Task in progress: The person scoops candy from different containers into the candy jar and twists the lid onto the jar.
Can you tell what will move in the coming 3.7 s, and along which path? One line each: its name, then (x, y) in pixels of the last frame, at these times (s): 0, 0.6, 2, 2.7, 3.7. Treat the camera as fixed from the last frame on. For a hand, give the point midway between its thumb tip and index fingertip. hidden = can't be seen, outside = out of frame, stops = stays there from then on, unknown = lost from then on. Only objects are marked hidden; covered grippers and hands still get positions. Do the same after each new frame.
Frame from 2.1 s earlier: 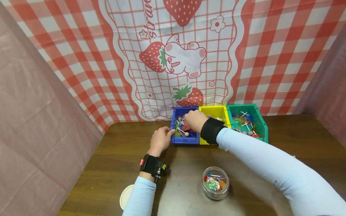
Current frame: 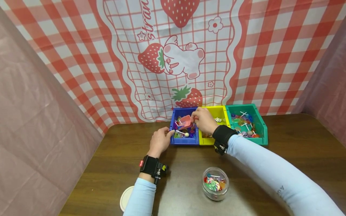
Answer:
pink plastic scoop: (186, 122) (185, 125) (194, 114) (214, 134) (225, 168)
right hand: (197, 121) (195, 124) (211, 116) (232, 134) (243, 167)

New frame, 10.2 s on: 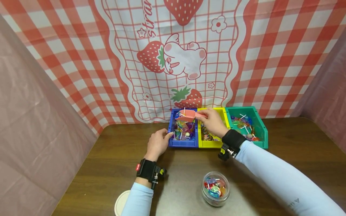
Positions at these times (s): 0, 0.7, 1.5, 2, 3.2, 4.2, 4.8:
pink plastic scoop: (188, 116) (202, 123) (227, 173) (228, 177) (231, 177) (227, 177) (249, 140)
right hand: (199, 114) (215, 122) (241, 169) (240, 172) (240, 172) (236, 170) (265, 142)

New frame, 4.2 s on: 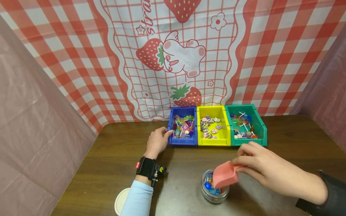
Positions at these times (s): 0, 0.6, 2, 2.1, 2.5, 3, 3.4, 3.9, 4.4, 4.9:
pink plastic scoop: (226, 175) (248, 138) (247, 132) stops
round cream jar lid: (122, 201) (122, 201) (122, 201) (122, 201) (122, 201) (122, 201) (131, 201) (136, 198) (187, 182) (213, 184)
left hand: (174, 132) (174, 132) (173, 132) (172, 131) (167, 129) (156, 173) (148, 200) (148, 200) (198, 183) (223, 185)
right hand: (236, 167) (264, 140) (254, 141) (257, 140) (248, 145) (223, 177) (218, 181) (216, 183) (216, 183) (217, 186)

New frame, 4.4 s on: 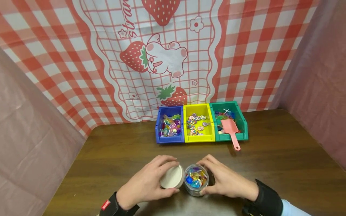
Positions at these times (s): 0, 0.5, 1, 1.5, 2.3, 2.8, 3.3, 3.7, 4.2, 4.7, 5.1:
round cream jar lid: (171, 176) (195, 177) stops
left hand: (182, 177) (205, 177) (209, 179) (207, 180) (200, 180) (188, 165) (206, 179) (206, 185) (208, 187) (207, 182) (204, 185)

